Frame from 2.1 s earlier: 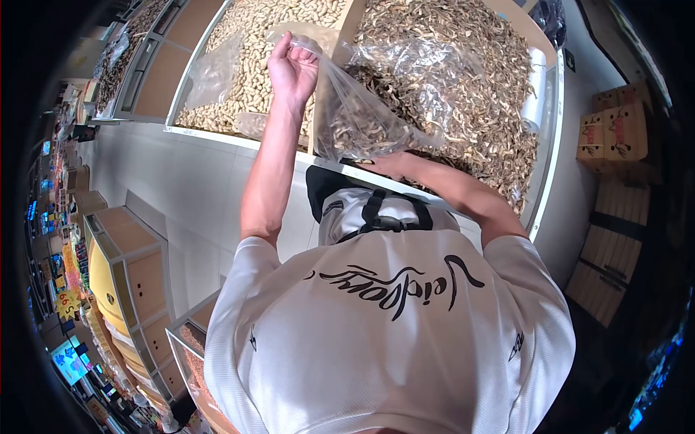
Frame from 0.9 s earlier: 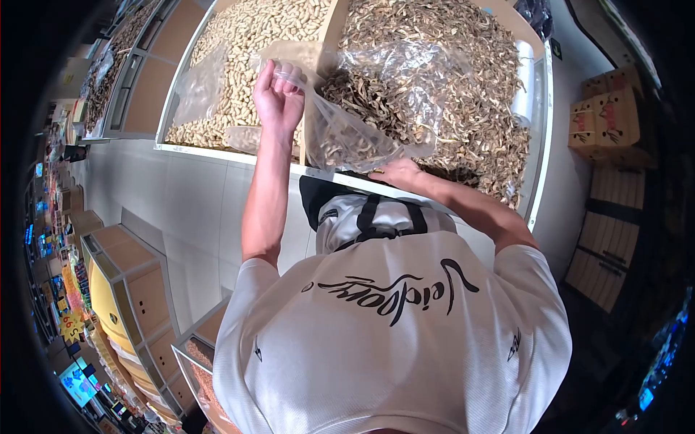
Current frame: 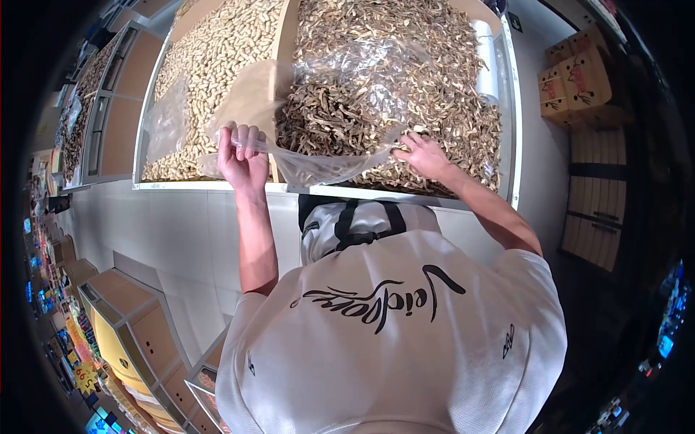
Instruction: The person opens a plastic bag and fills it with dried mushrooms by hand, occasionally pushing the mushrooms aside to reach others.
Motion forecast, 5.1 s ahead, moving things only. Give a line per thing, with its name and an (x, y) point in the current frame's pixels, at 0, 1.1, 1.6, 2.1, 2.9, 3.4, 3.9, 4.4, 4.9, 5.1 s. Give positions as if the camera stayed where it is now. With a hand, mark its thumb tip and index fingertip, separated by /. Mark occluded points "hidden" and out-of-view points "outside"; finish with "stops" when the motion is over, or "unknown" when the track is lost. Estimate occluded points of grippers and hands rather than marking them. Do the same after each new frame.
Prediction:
clear plastic bag of dried mushrooms: (324, 114) (331, 119) (326, 119) (328, 118) (317, 116) (342, 108) (347, 109) (351, 111) (346, 114) (344, 116)
handful of dried mushroom slices: hidden hidden hidden (449, 132) (304, 113) hidden hidden hidden hidden hidden
left hand: (222, 129)/(230, 137) (245, 177)/(251, 184) (251, 166)/(253, 177) (251, 167)/(254, 174) (264, 143)/(266, 158) (267, 139)/(270, 155) (267, 140)/(270, 156) (278, 139)/(282, 150) (272, 145)/(274, 157) (271, 148)/(272, 159)
right hand: (410, 162)/(397, 154) (421, 165)/(427, 135) (428, 159)/(433, 130) (444, 148)/(445, 129) (292, 127)/(293, 96) (449, 131)/(455, 122) (482, 139)/(486, 135) (412, 190)/(426, 152) (413, 183)/(425, 152) (418, 180)/(429, 150)

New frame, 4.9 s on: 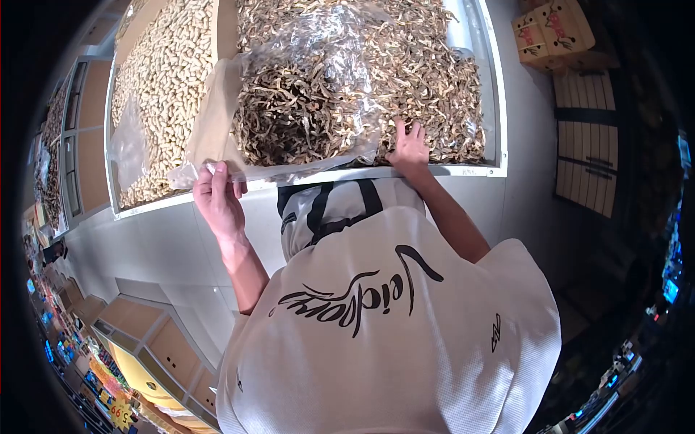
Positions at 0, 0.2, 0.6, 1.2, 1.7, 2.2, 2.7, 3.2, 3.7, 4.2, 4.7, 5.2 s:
clear plastic bag of dried mushrooms: (293, 104) (292, 107) (291, 104) (291, 108) (277, 109) (267, 113) (283, 102) (296, 95) (294, 78) stops
handful of dried mushroom slices: hidden hidden hidden (418, 119) (423, 82) (279, 116) hidden hidden hidden hidden hidden hidden
left hand: (219, 161)/(224, 173) (219, 164)/(224, 175) (217, 164)/(222, 175) (213, 169)/(219, 175) (217, 166)/(223, 177) (205, 167)/(209, 185) (203, 161)/(208, 176) (207, 154)/(211, 168) (205, 142)/(209, 158) (211, 124)/(215, 141) (212, 131)/(215, 144) (210, 134)/(212, 147)
right hand: (390, 155)/(398, 120) (396, 150)/(402, 117) (392, 147)/(396, 115) (413, 130)/(418, 109) (407, 90)/(415, 74) (275, 136)/(269, 101) (412, 88)/(424, 73) (413, 58)/(448, 41) (384, 20)/outside (382, 23)/(404, 5) (380, 22)/(400, 10) (386, 30)/(402, 15)

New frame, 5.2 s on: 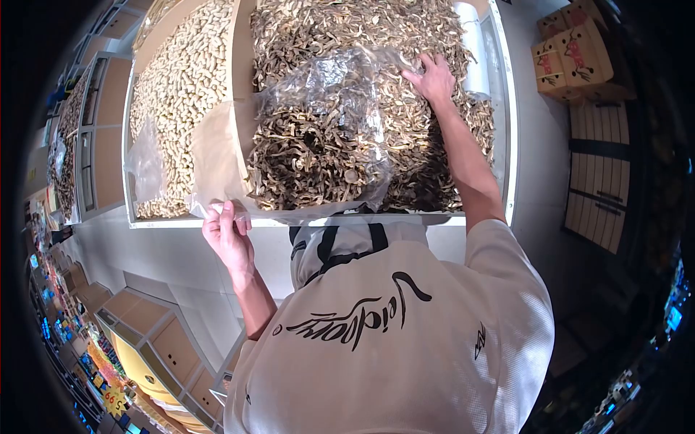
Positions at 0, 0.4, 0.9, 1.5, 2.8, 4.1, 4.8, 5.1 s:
clear plastic bag of dried mushrooms: (306, 143) (302, 146) (286, 165) (271, 187) (290, 176) (306, 145) (309, 144) (315, 147)
handful of dried mushroom slices: (424, 69) (442, 62) (457, 37) (278, 118) hidden hidden hidden hidden
left hand: (227, 200)/(229, 213) (223, 205)/(226, 217) (228, 210)/(228, 221) (229, 221)/(234, 235) (225, 231)/(233, 245) (245, 87)/(237, 96) (283, 93)/(278, 90) (261, 100)/(260, 99)
right hand: (403, 74)/(419, 57) (424, 61)/(443, 51) (438, 36)/(458, 36) (267, 130)/(284, 105) (374, 158)/(387, 158) (375, 193)/(379, 205) (382, 185)/(381, 192) (414, 166)/(413, 170)

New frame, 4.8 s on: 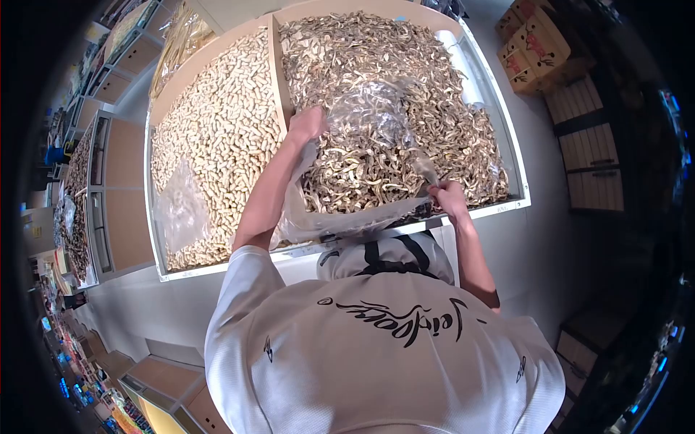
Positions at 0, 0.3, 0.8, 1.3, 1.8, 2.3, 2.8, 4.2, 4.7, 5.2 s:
clear plastic bag of dried mushrooms: (361, 165) (370, 165) (382, 169) (358, 170) (345, 169) (367, 167) (364, 149) (378, 144) (375, 144) (365, 139)
left hand: (328, 124)/(322, 123) (316, 128)/(312, 128) (320, 140)/(320, 143) (306, 144)/(300, 140) (286, 209)/(280, 192) (299, 198)/(307, 165) (305, 166)/(311, 153) (286, 127)/(296, 128) (283, 123)/(293, 125) (274, 115)/(284, 116)
right hand: (429, 188)/(430, 195) (451, 167)/(450, 171) (457, 140)/(459, 146) (357, 170)/(354, 136) (366, 164)/(369, 132) (437, 160)/(430, 143) (442, 155)/(442, 153) (464, 101)/(455, 104) (453, 98)/(445, 101) (446, 90)/(437, 94)

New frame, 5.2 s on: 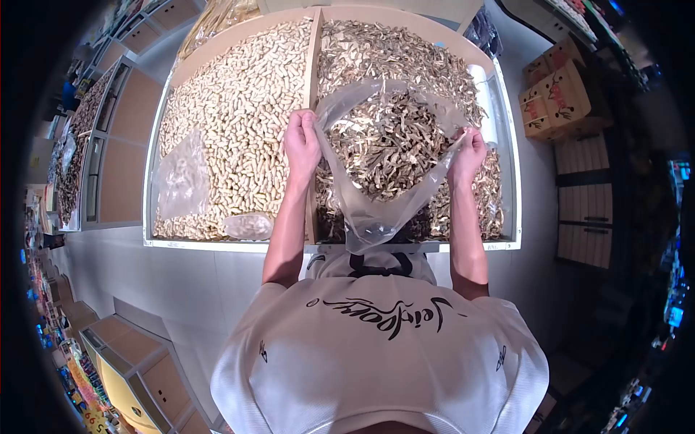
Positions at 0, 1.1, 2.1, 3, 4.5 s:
clear plastic bag of dried mushrooms: (386, 157) (377, 194) (365, 188) (369, 189) (368, 180)
left hand: (306, 112)/(315, 115) (309, 155)/(315, 161) (295, 176)/(298, 174) (307, 183)/(309, 181) (308, 158)/(310, 154)
right hand: (470, 128)/(461, 130) (447, 181)/(440, 182) (360, 219)/(357, 174) (362, 218)/(364, 175) (396, 178)/(392, 151)

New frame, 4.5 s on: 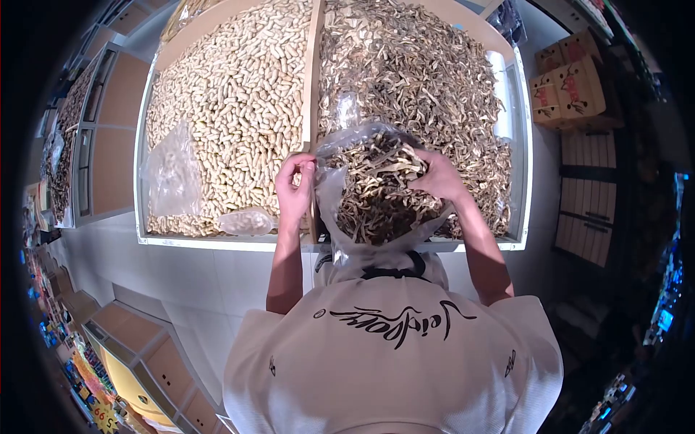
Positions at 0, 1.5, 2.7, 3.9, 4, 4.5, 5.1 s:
clear plastic bag of dried mushrooms: (380, 189) (387, 198) (380, 208) (383, 207) (386, 205) (383, 200) (390, 194)
left hand: (311, 162)/(313, 158) (370, 226)/(361, 227) (343, 236)/(334, 241) (353, 235)/(345, 239) (353, 232)/(345, 236) (351, 227)/(340, 234) (359, 227)/(355, 225)
right hand: (409, 185)/(406, 152) (398, 230)/(404, 193) (355, 232)/(341, 187) (361, 230)/(350, 198) (362, 229)/(351, 198) (388, 212)/(388, 175) (465, 89)/(481, 77)

